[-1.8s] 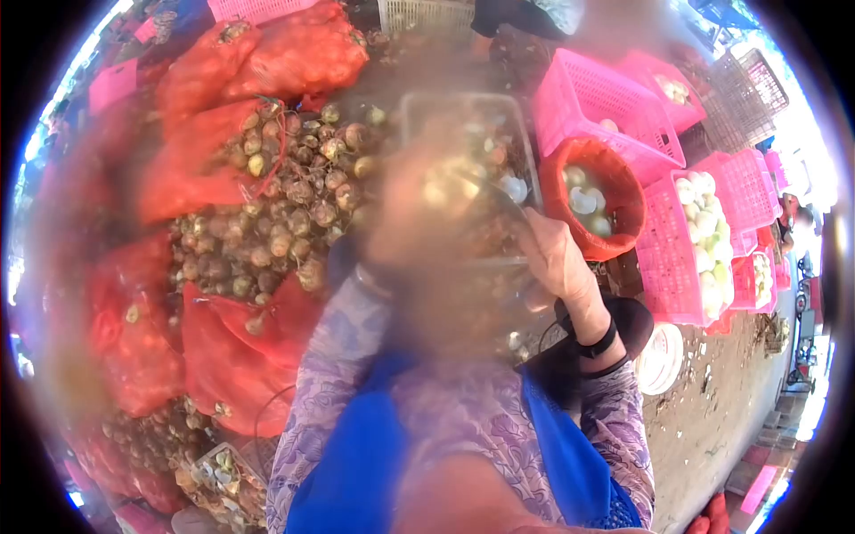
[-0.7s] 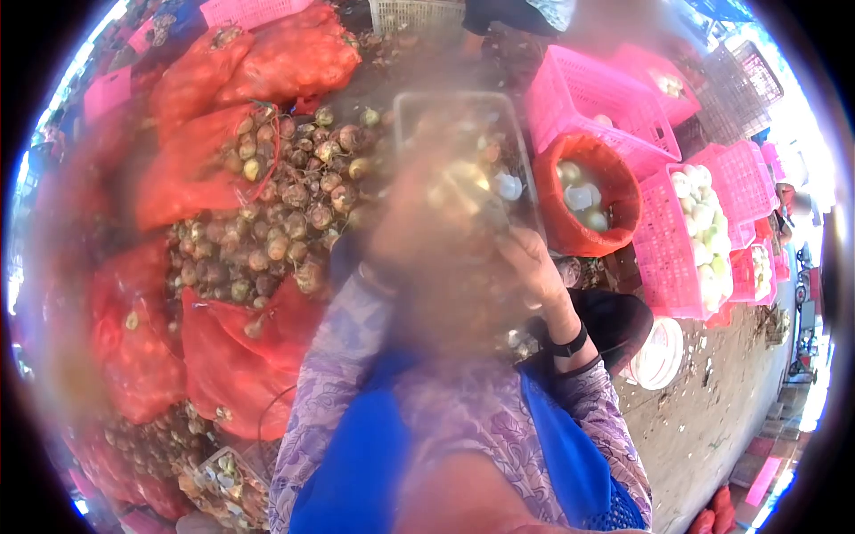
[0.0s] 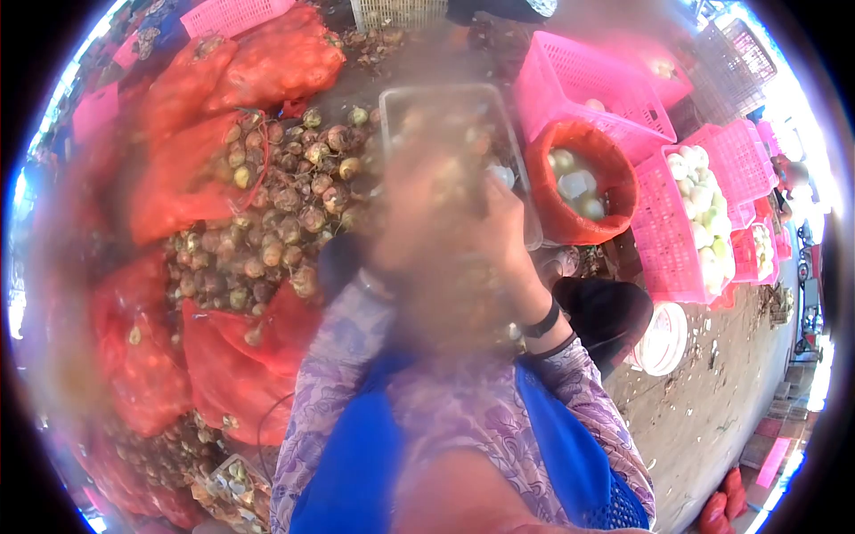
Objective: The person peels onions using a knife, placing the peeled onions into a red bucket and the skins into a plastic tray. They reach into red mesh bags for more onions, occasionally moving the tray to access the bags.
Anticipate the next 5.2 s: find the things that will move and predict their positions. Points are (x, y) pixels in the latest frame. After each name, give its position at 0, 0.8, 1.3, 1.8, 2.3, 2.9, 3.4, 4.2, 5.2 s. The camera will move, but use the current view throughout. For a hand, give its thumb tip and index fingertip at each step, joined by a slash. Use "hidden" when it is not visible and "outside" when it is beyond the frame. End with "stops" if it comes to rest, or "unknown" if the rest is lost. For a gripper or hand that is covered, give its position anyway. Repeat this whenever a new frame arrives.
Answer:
knife: (496, 179) (525, 150) (524, 172) hidden hidden hidden (475, 171) (477, 190) hidden
onion: (454, 180) (474, 157) (453, 152) (443, 155) (445, 170) (412, 157) (411, 149) (399, 148) (419, 168)
left hand: (453, 151)/(464, 153) (447, 172)/(457, 149) (447, 162)/(462, 139) (441, 151)/(444, 129) (446, 167)/(435, 146) (403, 162)/(392, 152) (441, 164)/(417, 122) (409, 163)/(399, 122) (408, 165)/(434, 146)
right hand: (450, 216)/(463, 181) (485, 171)/(489, 161) (494, 181)/(508, 157) (456, 212)/(467, 165) (456, 202)/(467, 164) (475, 210)/(484, 184) (504, 202)/(492, 164) (510, 224)/(499, 191) (467, 191)/(454, 149)

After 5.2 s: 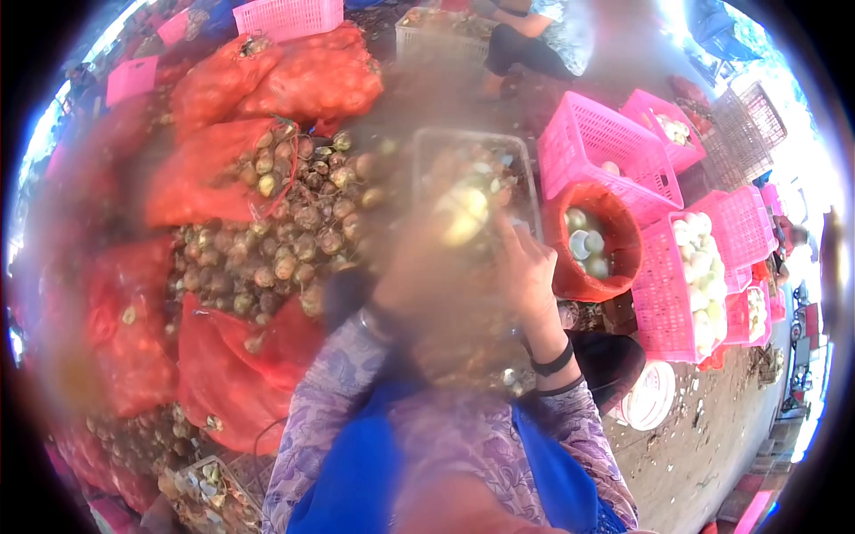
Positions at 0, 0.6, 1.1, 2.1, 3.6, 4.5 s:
knife: hidden (528, 181) (538, 193) (549, 200) hidden hidden
onion: (461, 214) (473, 227) (482, 228) (505, 222) (471, 227) (477, 212)
left hand: (454, 209)/(476, 196) (476, 231)/(477, 190) (493, 244)/(489, 196) (501, 246)/(499, 195) (485, 248)/(471, 199) (447, 213)/(474, 204)
right hand: (500, 241)/(497, 202) (511, 210)/(508, 194) (505, 223)/(510, 204) (515, 226)/(520, 213) (500, 235)/(501, 208) (501, 250)/(509, 199)

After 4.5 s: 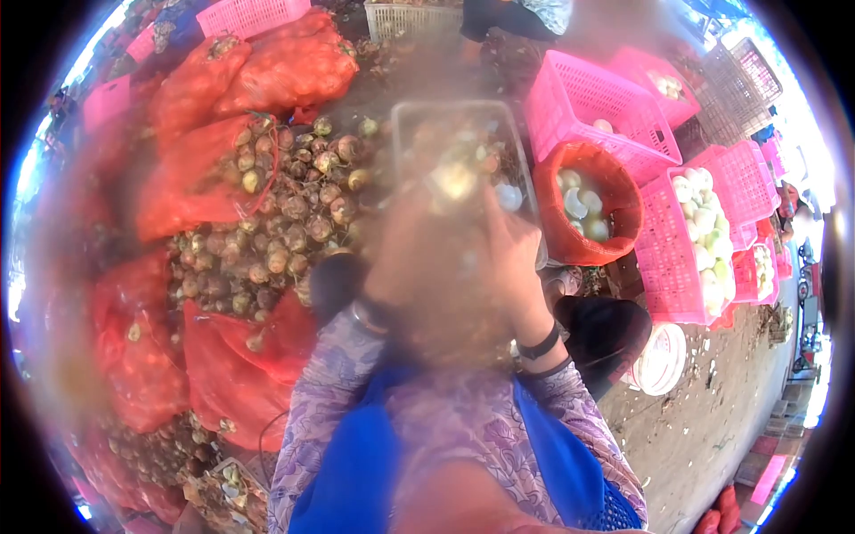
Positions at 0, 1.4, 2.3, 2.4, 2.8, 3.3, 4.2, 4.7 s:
knife: hidden (455, 190) (477, 186) (481, 188) (512, 171) (450, 186) hidden hidden
onion: (453, 184) (443, 195) (454, 209) (453, 208) (444, 202) (435, 200) (428, 184) (593, 202)
left hand: (420, 189)/(450, 176) (452, 202)/(447, 176) (458, 219)/(460, 176) (462, 217)/(464, 172) (450, 215)/(444, 179) (425, 201)/(437, 180) (441, 192)/(433, 175) (389, 122)/(391, 96)
right hand: (484, 222)/(486, 167) (481, 223)/(472, 176) (481, 196)/(482, 174) (485, 195)/(490, 173) (500, 179)/(513, 165) (450, 205)/(453, 161) (488, 203)/(497, 194) (479, 224)/(488, 216)

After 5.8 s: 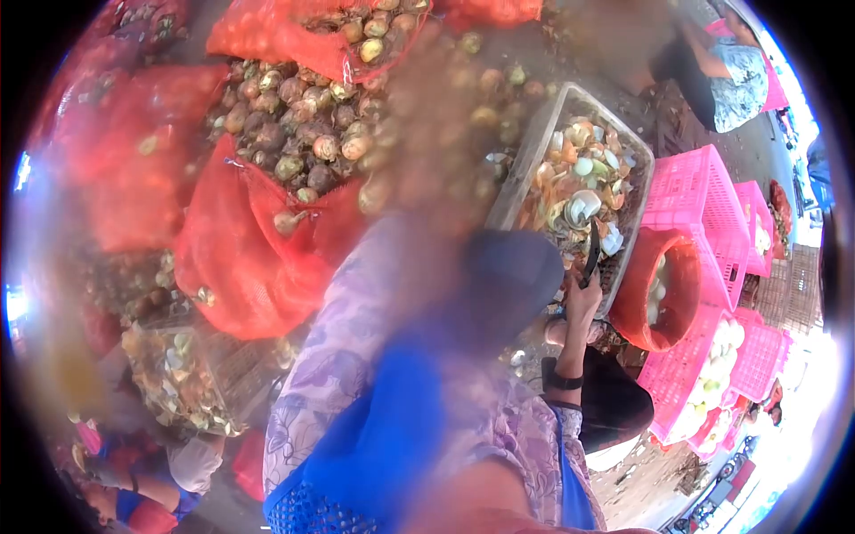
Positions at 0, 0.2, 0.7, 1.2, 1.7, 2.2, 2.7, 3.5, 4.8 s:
knife: (592, 252) (590, 248) (628, 216) (658, 274) (648, 280) (616, 276) (616, 282) hidden (711, 299)
onion: hidden hidden (501, 140) (648, 223) (617, 223) (654, 252) (631, 253) (639, 232) (697, 212)
left hand: (438, 177)/(435, 168) (439, 167)/(438, 156) (545, 164)/(518, 94) (665, 165)/(673, 186) (636, 191)/(638, 197) (678, 218)/(688, 230) (636, 240)/(650, 218) (645, 201)/(658, 202) (698, 207)/(715, 202)
right hand: (571, 273)/(578, 258) (572, 262)/(573, 258) (609, 257)/(603, 240) (652, 310)/(660, 280) (650, 327)/(649, 313) (569, 316)/(583, 299) (620, 316)/(619, 294) (616, 273)/(630, 250) (670, 298)/(686, 278)

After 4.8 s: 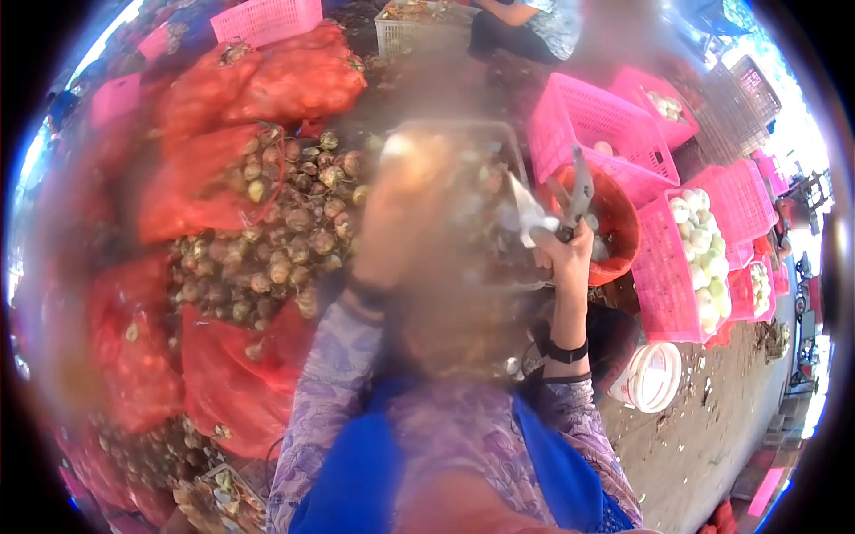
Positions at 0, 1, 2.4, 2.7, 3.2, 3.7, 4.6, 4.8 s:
knife: (578, 192) hidden hidden hidden hidden hidden (544, 210) (577, 190)
onion: (417, 158) (437, 182) (429, 193) (454, 199) (466, 224) (486, 220) (498, 219) (497, 225)
left hand: (400, 157)/(440, 132) (448, 174)/(446, 160) (440, 190)/(444, 173) (443, 192)/(454, 173) (464, 219)/(464, 200) (473, 241)/(480, 194) (490, 227)/(486, 196) (485, 231)/(482, 196)
right hand: (535, 225)/(543, 197) (473, 231)/(478, 194) (493, 242)/(504, 211) (498, 225)/(511, 177) (502, 220)/(496, 176) (513, 212)/(511, 194) (518, 226)/(520, 225) (516, 227)/(516, 218)

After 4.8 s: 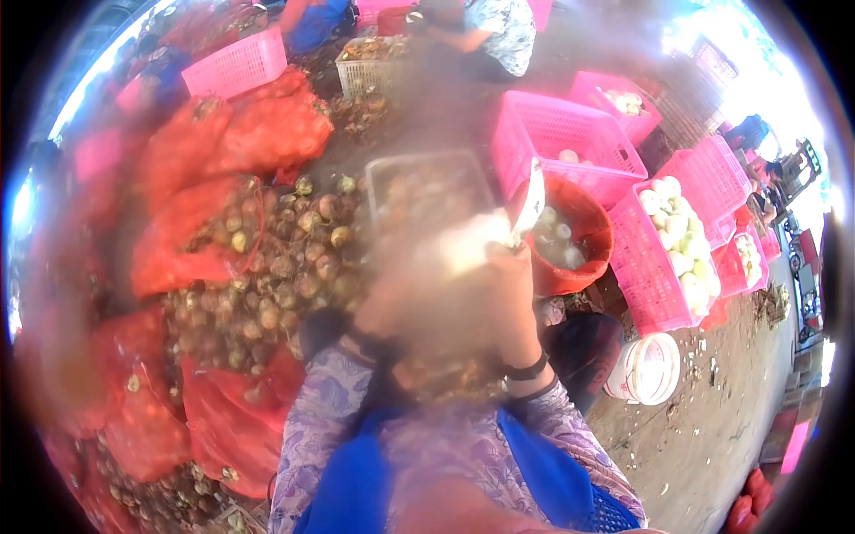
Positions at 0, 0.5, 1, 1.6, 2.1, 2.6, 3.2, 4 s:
knife: (530, 203) (537, 209) (536, 208) (556, 191) (569, 179) hidden hidden hidden
onion: (457, 250) (448, 256) (439, 255) (465, 220) (413, 240) (411, 222) hidden hidden
left hand: (445, 257)/(441, 224) (443, 266)/(444, 224) (433, 271)/(433, 222) (447, 261)/(458, 214) (411, 251)/(424, 211) (393, 215)/(415, 200) (293, 199)/(300, 186) (368, 318)/(366, 320)
right hand: (476, 248)/(475, 241) (481, 249)/(488, 238) (517, 223)/(492, 231) (474, 225)/(472, 227) (545, 197)/(531, 191) (455, 272)/(465, 265) (461, 280)/(475, 270) (477, 294)/(486, 280)

